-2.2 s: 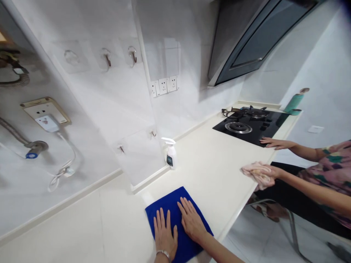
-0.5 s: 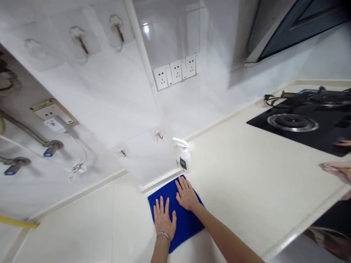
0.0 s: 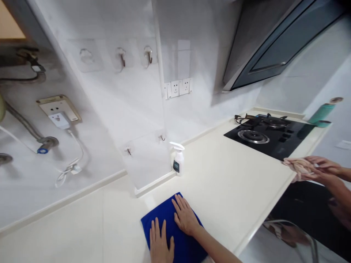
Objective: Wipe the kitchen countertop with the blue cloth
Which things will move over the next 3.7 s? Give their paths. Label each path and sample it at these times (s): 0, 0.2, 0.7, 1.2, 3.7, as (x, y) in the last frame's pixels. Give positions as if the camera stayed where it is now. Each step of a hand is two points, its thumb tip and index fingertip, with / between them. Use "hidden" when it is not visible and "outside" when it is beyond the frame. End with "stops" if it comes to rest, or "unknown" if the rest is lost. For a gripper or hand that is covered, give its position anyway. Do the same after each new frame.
blue cloth: (173, 232) (173, 235) (171, 217) (168, 205) (123, 236)
left hand: (166, 238)/(164, 222) (166, 230)/(164, 216) (166, 211)/(164, 199) (164, 202)/(162, 192) (114, 233)/(115, 224)
right hand: (178, 216)/(172, 202) (179, 218)/(174, 204) (175, 202)/(173, 189) (170, 193)/(170, 181) (225, 217)/(224, 205)

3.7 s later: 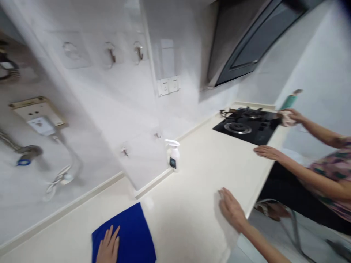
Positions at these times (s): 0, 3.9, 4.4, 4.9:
blue cloth: (125, 240) (117, 210) (116, 209) (120, 231)
left hand: (116, 238)/(115, 229) (119, 195)/(113, 191) (119, 196)/(114, 190) (126, 218)/(120, 208)

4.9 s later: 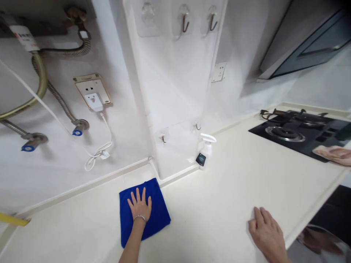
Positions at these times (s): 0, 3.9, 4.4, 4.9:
blue cloth: (143, 210) (139, 188) (140, 195) (154, 213)
left hand: (149, 200)/(144, 190) (143, 175)/(138, 170) (147, 184)/(143, 176) (161, 208)/(157, 196)

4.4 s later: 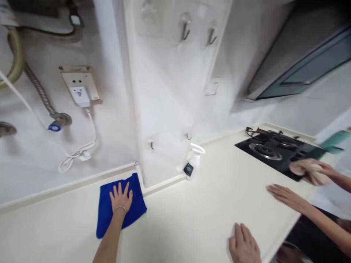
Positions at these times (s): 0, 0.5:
blue cloth: (121, 204) (133, 225)
left hand: (130, 191)/(127, 183) (142, 220)/(140, 206)

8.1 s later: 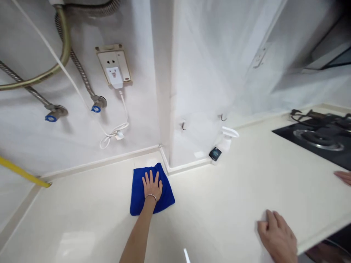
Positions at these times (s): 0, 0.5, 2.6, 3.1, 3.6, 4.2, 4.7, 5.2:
blue cloth: (151, 189) (161, 218) (149, 186) (150, 172) (152, 185) (157, 224) outside outside
left hand: (159, 182)/(157, 172) (169, 208)/(167, 195) (154, 174)/(150, 167) (157, 162)/(154, 155) (156, 174)/(153, 167) (159, 211)/(155, 198) outside outside

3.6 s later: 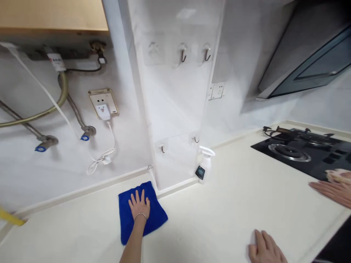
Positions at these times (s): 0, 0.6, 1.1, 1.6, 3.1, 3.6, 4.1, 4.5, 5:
blue cloth: (141, 211) (145, 261) outside outside (142, 194) (143, 216) (147, 259) outside outside
left hand: (146, 199)/(143, 190) (147, 242)/(143, 227) outside outside (148, 182)/(146, 175) (149, 204)/(147, 194) (153, 239)/(149, 224) outside/(152, 244) outside

